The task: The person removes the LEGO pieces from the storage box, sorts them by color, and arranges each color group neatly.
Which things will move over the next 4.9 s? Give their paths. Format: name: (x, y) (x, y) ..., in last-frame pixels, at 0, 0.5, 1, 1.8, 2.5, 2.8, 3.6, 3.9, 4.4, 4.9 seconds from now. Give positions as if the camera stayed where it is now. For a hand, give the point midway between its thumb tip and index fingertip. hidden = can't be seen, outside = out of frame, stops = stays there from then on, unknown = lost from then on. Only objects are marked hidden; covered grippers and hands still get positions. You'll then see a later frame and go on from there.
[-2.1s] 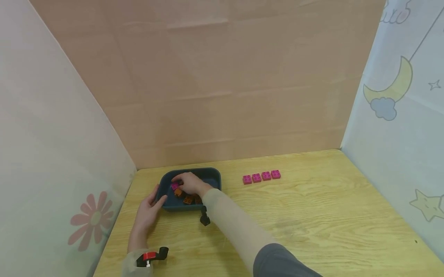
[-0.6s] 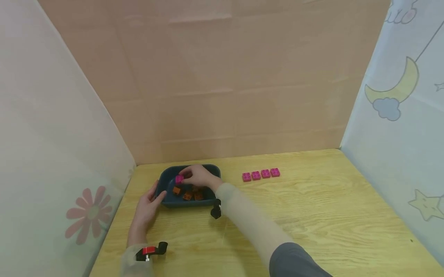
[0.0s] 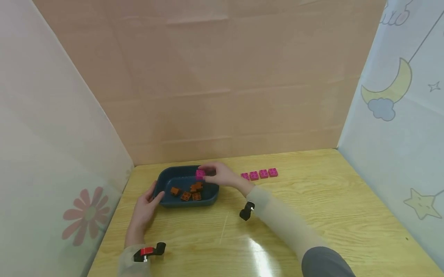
pink LEGO brick: (201, 175) (227, 169) (261, 167) (284, 170) stops
right hand: (203, 175) (231, 171) (265, 169) (290, 170) stops

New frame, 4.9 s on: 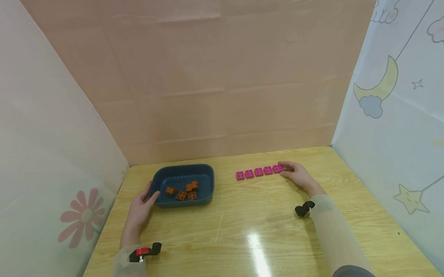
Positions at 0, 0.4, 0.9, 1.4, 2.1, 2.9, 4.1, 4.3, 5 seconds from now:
right hand: (284, 168) (285, 168) (289, 164) (282, 160) (265, 164) (233, 172) (196, 186) (196, 188) (194, 194)

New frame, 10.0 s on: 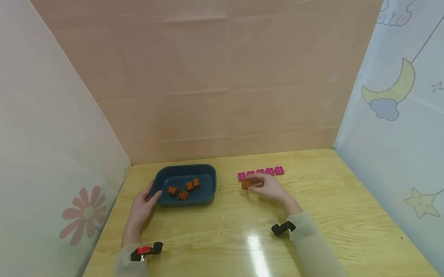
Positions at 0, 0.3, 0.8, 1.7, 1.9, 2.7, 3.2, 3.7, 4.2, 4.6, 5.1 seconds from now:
right hand: (249, 186) (249, 188) (249, 188) (249, 188) (249, 187) (250, 187) (251, 186) (250, 183) (233, 180) (212, 180) (193, 189)

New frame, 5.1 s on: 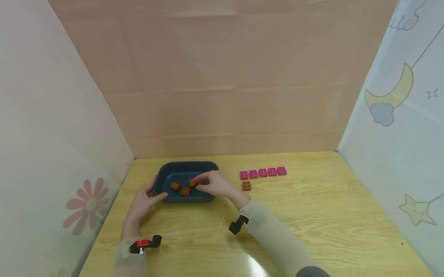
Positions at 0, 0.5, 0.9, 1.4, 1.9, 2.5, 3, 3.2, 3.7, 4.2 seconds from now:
orange LEGO brick: (185, 192) (185, 192) (185, 192) (185, 192) (185, 192) (186, 191) (185, 191) (185, 190) (182, 185) (193, 177)
right hand: (196, 186) (188, 193) (188, 193) (186, 193) (187, 195) (188, 194) (188, 194) (188, 193) (185, 187) (197, 179)

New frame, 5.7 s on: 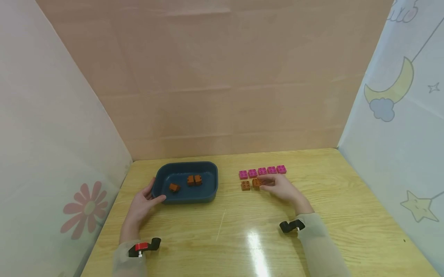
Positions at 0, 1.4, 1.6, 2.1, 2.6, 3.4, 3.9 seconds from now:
right hand: (262, 184) (263, 185) (262, 184) (263, 183) (254, 178) (219, 176) (203, 179)

